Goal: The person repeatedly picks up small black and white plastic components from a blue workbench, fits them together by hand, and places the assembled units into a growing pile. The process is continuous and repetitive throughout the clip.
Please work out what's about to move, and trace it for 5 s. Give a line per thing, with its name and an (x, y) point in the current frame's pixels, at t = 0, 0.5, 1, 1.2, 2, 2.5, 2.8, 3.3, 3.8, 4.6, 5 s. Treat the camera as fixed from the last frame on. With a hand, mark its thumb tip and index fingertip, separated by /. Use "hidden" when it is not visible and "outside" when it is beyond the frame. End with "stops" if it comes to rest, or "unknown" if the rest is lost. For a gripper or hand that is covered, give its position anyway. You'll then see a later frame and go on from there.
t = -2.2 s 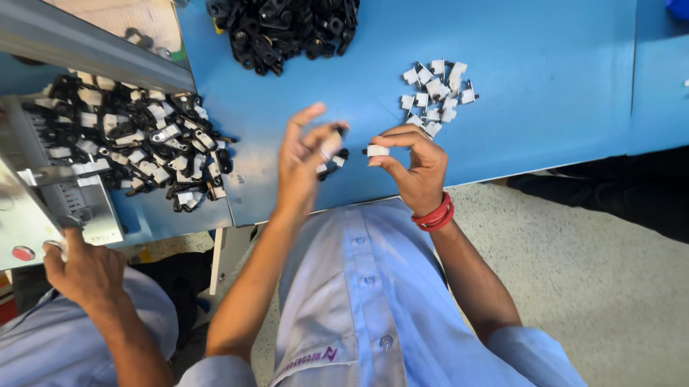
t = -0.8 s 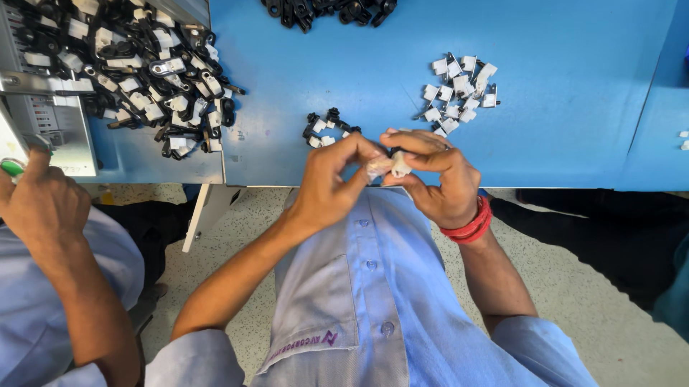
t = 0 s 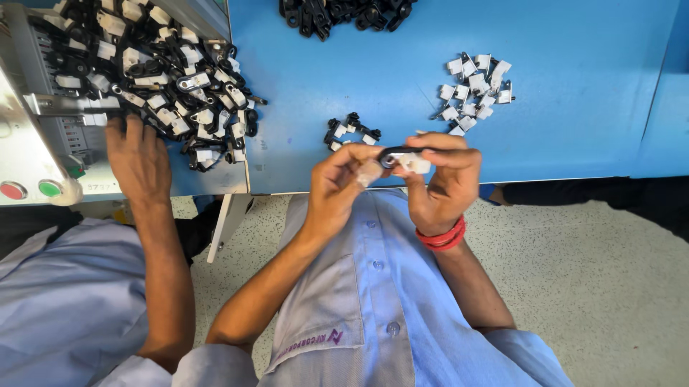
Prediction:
black oblong plastic link: (396, 155) (371, 169) (389, 165) (397, 153) (391, 130) hidden hidden hidden hidden hidden hidden
white block with metal pin: (413, 163) (381, 186) (397, 182) (404, 173) (407, 132) hidden hidden hidden hidden hidden hidden
bunch of black-and-white assemblies: (351, 131) (351, 131) (351, 131) (351, 131) (351, 131) (311, 140) (292, 143) hidden hidden hidden hidden
left hand: (372, 170)/(380, 160) (354, 149)/(359, 164) (366, 173)/(380, 157) (388, 171)/(392, 147) (329, 122)/(345, 126) (343, 164)/(328, 113) (337, 153)/(328, 118) (116, 102)/(46, 91) (71, 148)/(39, 143) (160, 158)/(115, 179) outside
right hand: (394, 162)/(425, 155) (368, 199)/(384, 173) (382, 203)/(398, 167) (388, 195)/(408, 157) (401, 141)/(405, 120) (344, 137)/(336, 110) (349, 135)/(353, 108) (368, 131)/(375, 116) (394, 129)/(405, 113) (383, 138)/(441, 94) (400, 127)/(429, 94)

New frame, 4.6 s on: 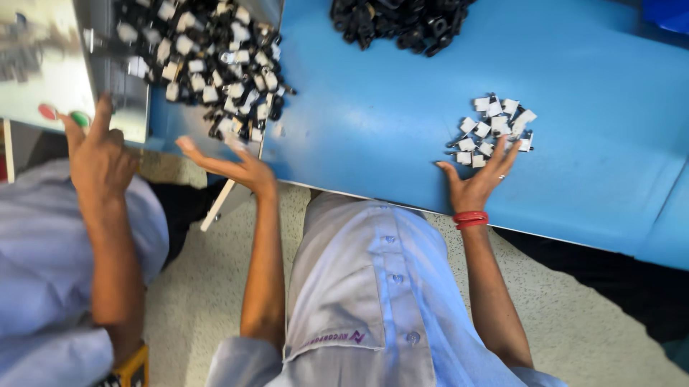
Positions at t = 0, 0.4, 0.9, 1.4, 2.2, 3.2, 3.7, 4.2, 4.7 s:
handful of black plastic links: hidden hidden (333, 63) (360, 75) (419, 110) stops
black oblong plastic link: hidden hidden hidden hidden (340, 29) (405, 199) (448, 183) (456, 190) (458, 181)
white block with metal pin: hidden hidden hidden hidden (426, 148) (435, 202) (454, 189) (457, 200) (466, 194)
left hand: (230, 134)/(184, 144) outside outside (340, 58)/(346, 50) (339, 66)/(349, 36) (400, 180)/(406, 187) (424, 188)/(427, 167) (429, 190)/(433, 187) (431, 169)/(437, 177)
right hand: (436, 164)/(505, 137) (457, 158)/(494, 135) (512, 141)/(533, 132) (454, 132)/(458, 122) (418, 155)/(428, 136) (436, 199)/(431, 188) (443, 196)/(457, 170) (442, 209)/(476, 201) (446, 189)/(475, 185)

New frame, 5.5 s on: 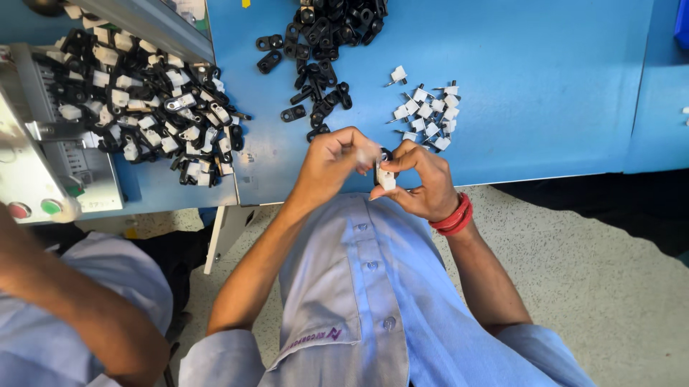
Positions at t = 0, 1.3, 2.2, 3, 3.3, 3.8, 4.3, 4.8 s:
black oblong plastic link: (383, 159) (348, 157) stops
white block with metal pin: (385, 178) (355, 148) stops
black oblong plastic link: hidden hidden (341, 168) (386, 161) (389, 183) (390, 151) (399, 146) (396, 157)
white block with metal pin: (398, 74) (386, 70) (360, 164) (388, 147) (402, 167) (403, 154) (406, 152) (414, 163)
left hand: (372, 152)/(377, 149) (300, 148)/(296, 130) (335, 164)/(354, 161) (372, 161)/(365, 147) (375, 161)/(383, 168) (383, 163)/(379, 143) (373, 159)/(378, 152) (369, 161)/(379, 159)
right hand: (371, 196)/(391, 164) (366, 70)/(391, 50) (367, 168)/(361, 161) (395, 151)/(390, 133) (407, 163)/(402, 155) (395, 169)/(401, 136) (391, 161)/(417, 142) (397, 162)/(425, 152)

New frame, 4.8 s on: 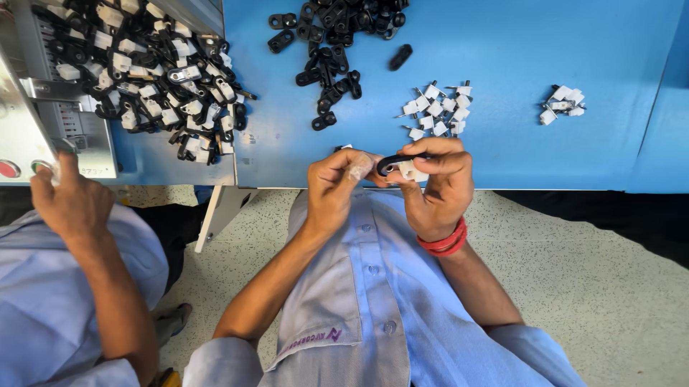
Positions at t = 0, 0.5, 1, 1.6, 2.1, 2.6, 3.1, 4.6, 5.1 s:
black oblong plastic link: (392, 162) (377, 175) (388, 157) (371, 146) (363, 167) hidden hidden hidden hidden
white block with metal pin: (410, 171) (382, 196) (390, 181) (368, 155) (358, 172) hidden hidden hidden hidden
black oblong plastic link: hidden hidden hidden hidden (326, 133) (356, 149) (358, 146) (365, 152) (393, 155)
white block with metal pin: hidden hidden hidden hidden hidden (372, 128) (372, 149) (377, 156) (401, 159)
left hand: (364, 164)/(375, 163) (364, 167)/(369, 168) (370, 172)/(381, 151) (316, 139)/(311, 117) (340, 142)/(332, 125) (344, 151)/(348, 130) (356, 160)/(348, 136) (363, 168)/(357, 153) (367, 159)/(374, 152)
right hand: (394, 170)/(424, 162) (378, 201)/(384, 182) (379, 190)/(398, 164) (366, 165)/(369, 143) (426, 74)/(431, 64) (385, 132)/(387, 128) (376, 159)/(391, 131) (376, 163)/(378, 135) (386, 165)/(413, 150)

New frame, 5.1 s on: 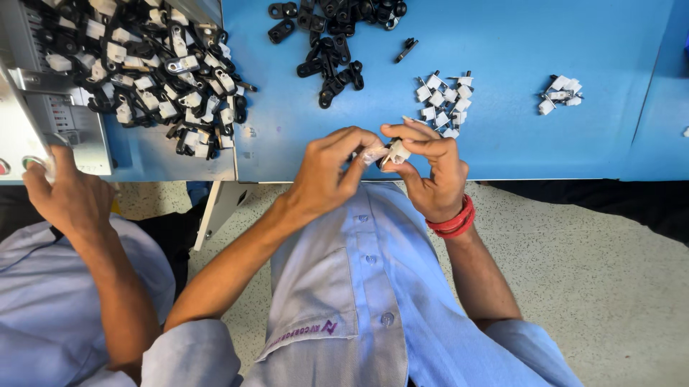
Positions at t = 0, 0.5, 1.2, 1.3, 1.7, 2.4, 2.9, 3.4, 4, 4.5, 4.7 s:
black oblong plastic link: (391, 149) (388, 145) (370, 154) (384, 138) (392, 148) (389, 142) (397, 134) (410, 115) hidden hidden hidden
white block with metal pin: (398, 154) (403, 155) (378, 174) (387, 156) (392, 173) (392, 163) (395, 159) (424, 124) hidden hidden hidden
black oblong plastic link: (406, 49) (406, 49) (406, 49) (406, 49) (406, 49) (406, 49) (406, 49) (406, 49) (409, 42) (399, 97) (397, 106)
left hand: (364, 154)/(370, 146) (371, 147)/(380, 144) (353, 135)/(359, 138) (338, 120)/(351, 131) (378, 147)/(386, 140) (367, 144)/(377, 138) (379, 150)/(385, 121) (363, 129)/(370, 106) (397, 55)/(402, 36) (381, 114)/(379, 76) (379, 127)/(383, 92)
right hand: (383, 160)/(410, 145) (387, 155)/(407, 138) (367, 190)/(379, 159) (374, 181)/(390, 149) (382, 194)/(399, 158) (376, 185)/(400, 153) (372, 178)/(406, 145) (414, 132)/(423, 112) (399, 132)/(410, 115) (396, 140)/(405, 114) (384, 139)/(407, 85)

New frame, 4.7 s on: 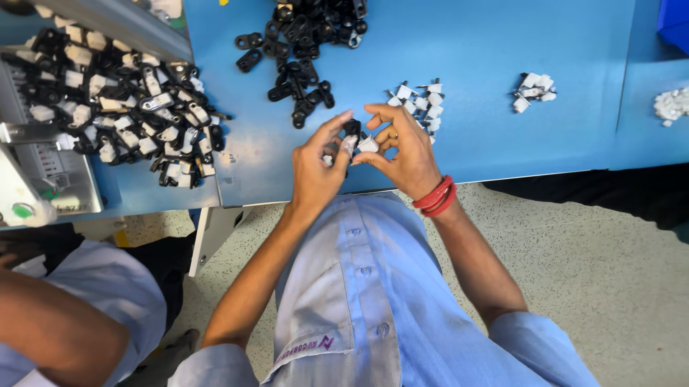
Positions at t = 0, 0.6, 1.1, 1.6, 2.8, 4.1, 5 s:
black oblong plastic link: (352, 132) (349, 156) (362, 198) (344, 169) (338, 175) (341, 176) (323, 118)
white block with metal pin: (367, 145) (366, 150) (362, 179) (362, 177) (367, 179) (354, 196) (326, 127)
left hand: (349, 146)/(349, 113) (345, 164)/(343, 145) (351, 184)/(345, 173) (343, 183)/(340, 159) (333, 176)/(337, 166) (338, 189)/(339, 156) (289, 165)/(281, 149)
right hand: (355, 158)/(368, 105) (365, 158)/(370, 138) (373, 179)/(362, 167) (362, 187)/(369, 164) (357, 174)/(362, 167) (335, 207)/(358, 180) (348, 136)/(332, 124)

